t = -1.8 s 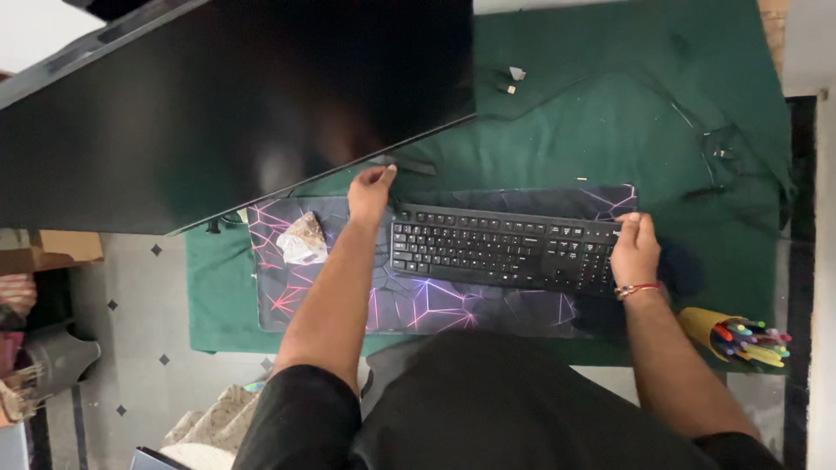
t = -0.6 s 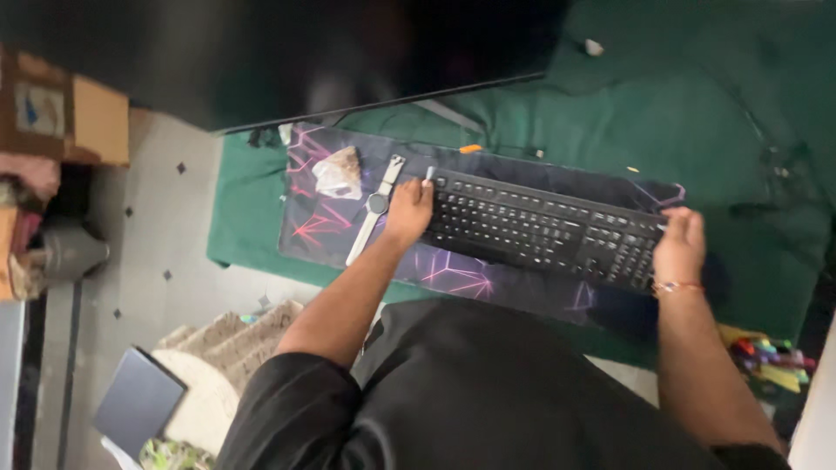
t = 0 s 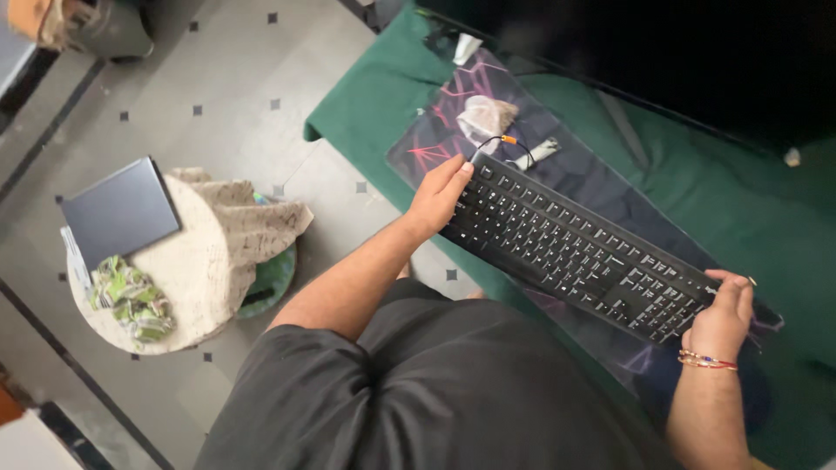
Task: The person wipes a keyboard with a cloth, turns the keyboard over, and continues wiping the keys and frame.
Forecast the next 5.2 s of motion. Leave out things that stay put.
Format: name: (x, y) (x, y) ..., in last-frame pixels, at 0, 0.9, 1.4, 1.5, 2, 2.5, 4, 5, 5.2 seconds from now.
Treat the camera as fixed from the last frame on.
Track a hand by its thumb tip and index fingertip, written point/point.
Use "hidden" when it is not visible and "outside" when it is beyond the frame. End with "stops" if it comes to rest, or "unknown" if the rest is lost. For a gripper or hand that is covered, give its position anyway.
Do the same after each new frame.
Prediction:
black wired keyboard: (579, 253) (361, 321) (192, 374) (173, 371) (139, 355) (152, 361) (92, 284) stops
left hand: (467, 167)/(468, 169) (200, 392)/(217, 387) outside outside outside/(64, 467) (60, 416)/(86, 412) outside outside outside
right hand: (743, 279)/(714, 276) (497, 167)/(485, 181) (289, 195)/(292, 211) (275, 200)/(279, 214) (277, 222)/(282, 223) (322, 253)/(332, 244) (452, 379)/(474, 375) (461, 430)/(478, 435) (455, 419)/(471, 423)

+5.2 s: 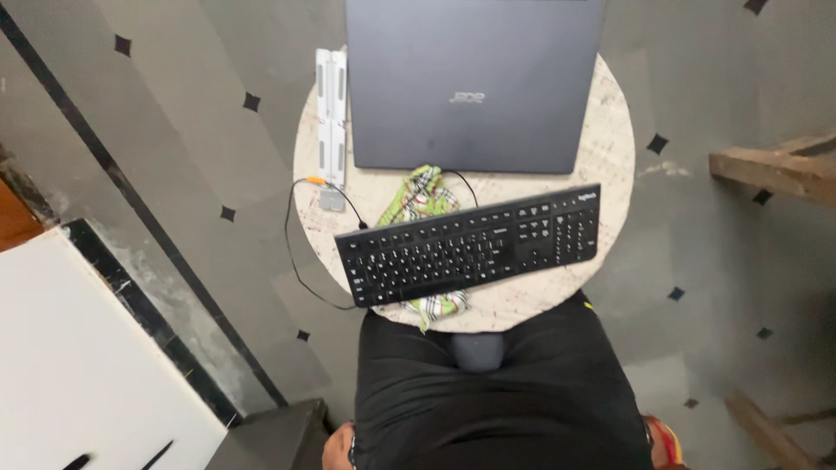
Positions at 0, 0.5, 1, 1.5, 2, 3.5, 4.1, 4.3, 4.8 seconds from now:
black wired keyboard: (473, 247) (473, 247) (473, 247) (473, 247) (490, 175) (481, 176) (473, 179) (474, 183) (473, 192)
green and white plaid cloth: (423, 205) (423, 205) (423, 205) (423, 205) (423, 205) (453, 212) (752, 214) (612, 108) (583, 95)
left hand: (372, 413)/(362, 409) (349, 357)/(345, 354) (345, 335)/(345, 329) (348, 189)/(347, 183) (315, 154)/(333, 137) (341, 154)/(355, 162) (336, 148)/(366, 139) (336, 149)/(361, 133) (339, 157)/(364, 142)
right hand: (609, 398)/(614, 403) (636, 355)/(642, 359) (619, 338)/(626, 341) (594, 345)/(598, 338) (461, 282)/(454, 247) (461, 278)/(447, 253) (652, 242)/(690, 204) (455, 209)/(459, 167) (594, 109)/(591, 81)

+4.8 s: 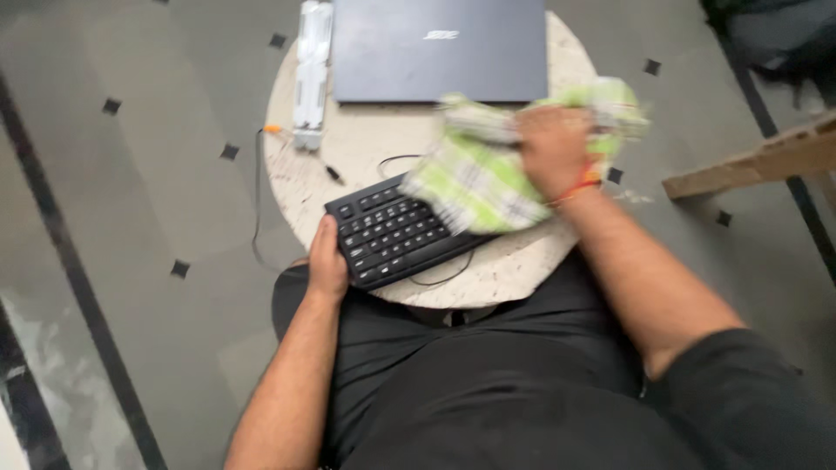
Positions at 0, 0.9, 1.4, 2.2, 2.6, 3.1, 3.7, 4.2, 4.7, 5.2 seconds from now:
black wired keyboard: (451, 211) (450, 200) (431, 204) (415, 202) (421, 202) (425, 204) (438, 197) (445, 203) (458, 187) (454, 184)
green and white plaid cloth: (516, 159) (566, 142) (517, 150) (420, 168) (398, 182) (400, 185) (498, 168) (491, 181) (501, 216) (542, 167)
left hand: (326, 219)/(347, 211) (317, 219)/(340, 209) (319, 222)/(336, 212) (322, 229)/(343, 218) (335, 235)/(337, 219) (336, 232)/(345, 218) (323, 215)/(344, 205) stops
right hand: (525, 134)/(516, 116) (533, 162)/(517, 134) (522, 137)/(511, 129) (413, 184)/(390, 177) (357, 219)/(327, 213) (374, 232)/(334, 225) (480, 228)/(459, 208) (476, 233)/(463, 225) (452, 266)/(435, 252) (563, 152)/(559, 131)

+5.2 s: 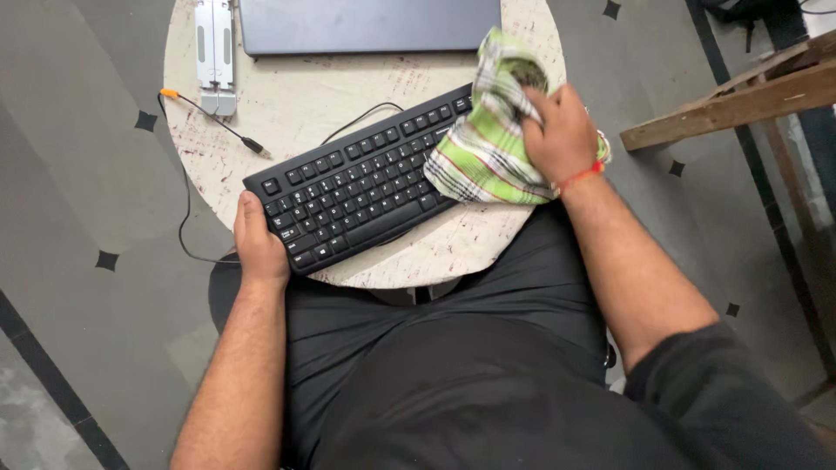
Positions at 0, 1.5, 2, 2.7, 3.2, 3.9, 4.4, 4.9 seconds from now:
black wired keyboard: (402, 168) (399, 161) (413, 153) (402, 152) (415, 154) (410, 165) (404, 161) (403, 168)
green and white plaid cloth: (503, 137) (544, 148) (504, 175) (455, 231) (485, 222) (513, 209) (534, 171) (483, 135)
left hand: (243, 196)/(275, 184) (242, 194)/(271, 182) (247, 183)/(265, 169) (234, 193)/(261, 177) (244, 193)/(269, 179) (247, 199)/(275, 186) stops
right hand: (526, 118)/(523, 93) (550, 184)/(554, 169) (500, 212)/(492, 186) (367, 277)/(338, 258) (450, 238)/(432, 219) (514, 215)/(502, 187) (567, 146)/(576, 152) (467, 99)/(485, 95)

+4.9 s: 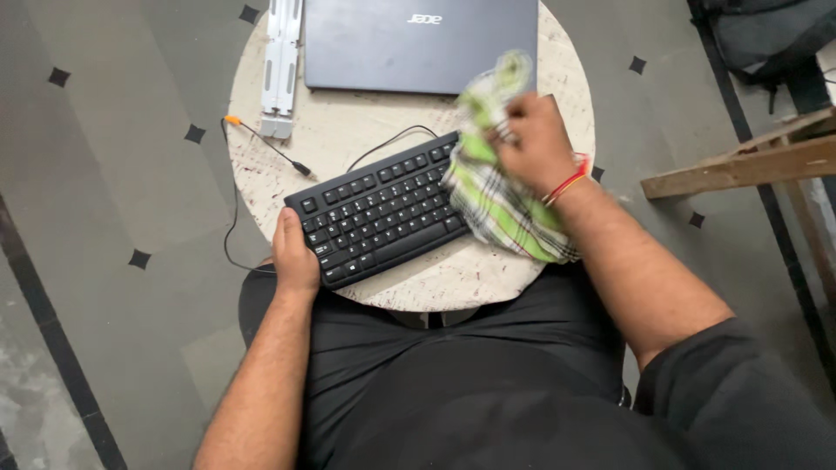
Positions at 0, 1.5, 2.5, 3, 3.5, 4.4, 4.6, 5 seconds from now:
green and white plaid cloth: (503, 170) (466, 227) (533, 195) (549, 189) (536, 158) (552, 223) (563, 179) (512, 187)
right hand: (491, 137)/(507, 134) (388, 309)/(368, 293) (480, 255)/(462, 235) (571, 197)/(575, 179) (552, 128)/(551, 109) (579, 205)/(582, 194) (589, 162)/(602, 149) (490, 180)/(478, 145)

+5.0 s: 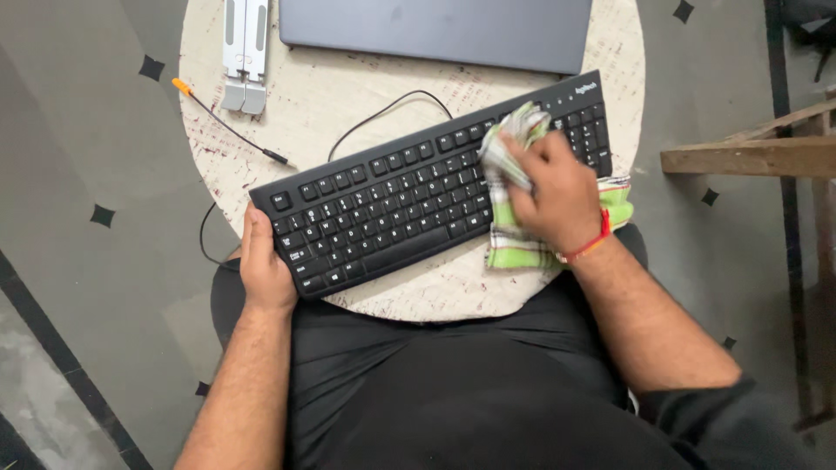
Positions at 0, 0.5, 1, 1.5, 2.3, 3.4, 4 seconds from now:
black wired keyboard: (436, 185) (430, 179) (421, 177) (430, 180) (433, 194) (431, 174) (438, 171)
green and white plaid cloth: (536, 196) (507, 191) (500, 187) (491, 205) (520, 244) hidden outside
left hand: (251, 211)/(283, 190) (252, 213)/(278, 186) (248, 209)/(279, 187) (252, 213)/(283, 192) (251, 213)/(284, 193) (239, 197)/(269, 176) (234, 196)/(264, 171)
right hand: (508, 182)/(498, 139) (476, 154)/(466, 128) (434, 173)/(417, 143) (393, 202)/(375, 170) (446, 299)/(425, 277) unknown

